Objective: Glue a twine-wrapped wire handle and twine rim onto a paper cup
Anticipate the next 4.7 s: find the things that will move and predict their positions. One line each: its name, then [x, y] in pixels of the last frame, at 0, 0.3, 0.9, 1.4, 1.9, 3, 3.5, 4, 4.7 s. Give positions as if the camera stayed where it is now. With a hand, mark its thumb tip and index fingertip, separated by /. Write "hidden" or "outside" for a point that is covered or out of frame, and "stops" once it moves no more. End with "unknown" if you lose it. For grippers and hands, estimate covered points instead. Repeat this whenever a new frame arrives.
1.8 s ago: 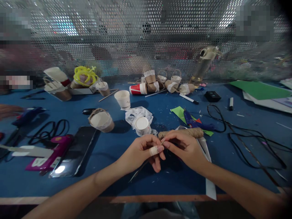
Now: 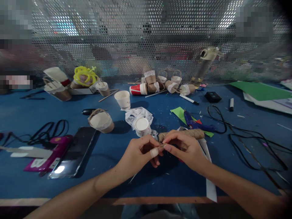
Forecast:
left hand: [163, 150]/[160, 152] [165, 148]/[162, 152] [163, 146]/[162, 152] [159, 152]/[162, 151] [163, 146]/[162, 152] [161, 146]/[160, 148] [151, 151]/[161, 147] [160, 144]/[161, 154] [162, 146]/[159, 150]

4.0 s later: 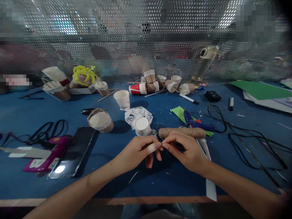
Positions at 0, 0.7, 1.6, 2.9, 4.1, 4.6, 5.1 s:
twine-wrapped wire piece: [162, 144] [162, 144] [160, 140] [156, 134] [155, 133] [151, 129] [155, 138]
long white paper strip: [208, 157] [208, 157] [208, 157] hidden [186, 94] stops
red and yellow handled scissors: hidden hidden [174, 151] [174, 151] [174, 149] [184, 161] [175, 163]
left hand: [160, 144]/[161, 154] [161, 146]/[159, 149] [155, 143]/[160, 140] [154, 137]/[156, 136] [154, 135]/[154, 135] [150, 131]/[150, 130] [153, 141]/[155, 137]
right hand: [165, 145]/[163, 146] [165, 145]/[162, 146] [171, 141]/[164, 139] unknown

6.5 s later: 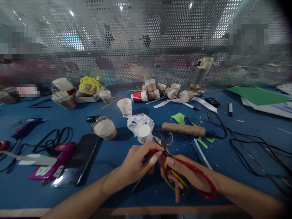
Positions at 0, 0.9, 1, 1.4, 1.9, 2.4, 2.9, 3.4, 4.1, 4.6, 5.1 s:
twine-wrapped wire piece: [162, 151] [163, 150] [163, 148] [164, 150] [165, 151] [167, 154] [167, 154] [163, 147] [166, 151] [167, 152] [167, 156]
red and yellow handled scissors: [180, 167] [180, 151] [178, 150] [180, 164] stops
blue hot glue gun with orange trim: [195, 125] [195, 125] [195, 125] [195, 125] [195, 125] [203, 128] [203, 121] [205, 125] [185, 144] stops
left hand: [158, 156]/[163, 152] [160, 149]/[162, 150] [161, 149]/[163, 149] [164, 149]/[164, 149] [164, 154]/[164, 152] [165, 154]/[165, 154] [165, 155]/[165, 155] [162, 147]/[162, 148] [167, 152]/[166, 152] [165, 154]/[166, 153] [164, 158]/[166, 157]
right hand: [166, 157]/[162, 178] [178, 148]/[176, 141] [178, 147]/[175, 142] [166, 154]/[165, 154] [167, 155]/[167, 160] [206, 132]/[198, 123] [203, 131]/[204, 124] [194, 127]/[198, 126] [170, 152]/[172, 149] [170, 153]/[174, 153] [170, 153]/[175, 154]

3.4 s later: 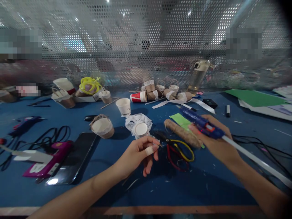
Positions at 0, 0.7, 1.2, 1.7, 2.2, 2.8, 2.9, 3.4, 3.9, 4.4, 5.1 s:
twine-wrapped wire piece: [160, 145] [163, 150] [164, 151] [164, 154] [165, 152] [165, 153] [165, 153] [166, 154] [157, 148] [151, 142] [153, 144]
blue hot glue gun with orange trim: [202, 123] [182, 143] [181, 143] [182, 143] [185, 143] [185, 144] [185, 145] [186, 147] [192, 149] [197, 158] [198, 159]
left hand: [159, 145]/[159, 146] [163, 150]/[163, 151] [162, 152]/[162, 152] [160, 156]/[163, 155] [162, 155]/[163, 151] [161, 154]/[163, 157] [161, 155]/[162, 158] [163, 155]/[165, 155] [161, 150]/[160, 151] [154, 142]/[155, 144] [156, 146]/[156, 145]
right hand: [191, 125]/[195, 125] [166, 150]/[169, 148] [166, 151]/[171, 151] [166, 151]/[172, 152] [168, 148]/[172, 150] [169, 152]/[173, 151] [170, 152]/[173, 151] [169, 155]/[172, 154] [174, 153]/[179, 153] [184, 157]/[193, 160] [184, 158]/[195, 160]

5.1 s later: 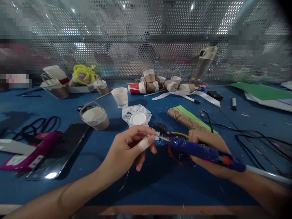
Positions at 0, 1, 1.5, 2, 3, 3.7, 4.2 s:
twine-wrapped wire piece: [151, 135] [151, 135] [150, 134] [150, 135] [154, 139] [155, 140] [156, 141]
blue hot glue gun with orange trim: [204, 153] [203, 152] [205, 152] [204, 152] [211, 114] [185, 105] [198, 117]
right hand: [187, 152]/[200, 154] [186, 152]/[200, 154] [187, 151]/[200, 153] [185, 153]/[198, 154] [202, 119]/[206, 119] [181, 110]/[185, 108] [203, 115]/[197, 110]

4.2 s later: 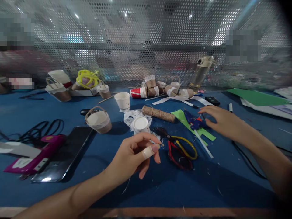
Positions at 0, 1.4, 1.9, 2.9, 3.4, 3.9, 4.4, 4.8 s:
twine-wrapped wire piece: [158, 144] [168, 155] [169, 157] [168, 154] [167, 151] [168, 151] [167, 150] [167, 149]
left hand: [159, 144]/[159, 145] [166, 156]/[167, 157] [167, 158]/[167, 158] [166, 154]/[167, 156] [165, 152]/[166, 153] [166, 151]/[167, 154] [166, 150]/[166, 152] [166, 150]/[166, 151]
right hand: [202, 120]/[196, 115] [171, 159]/[167, 155] [172, 162]/[168, 157] [171, 156]/[169, 154] [169, 157]/[168, 152] [169, 155]/[170, 152] [170, 154]/[170, 152] [169, 152]/[168, 151]

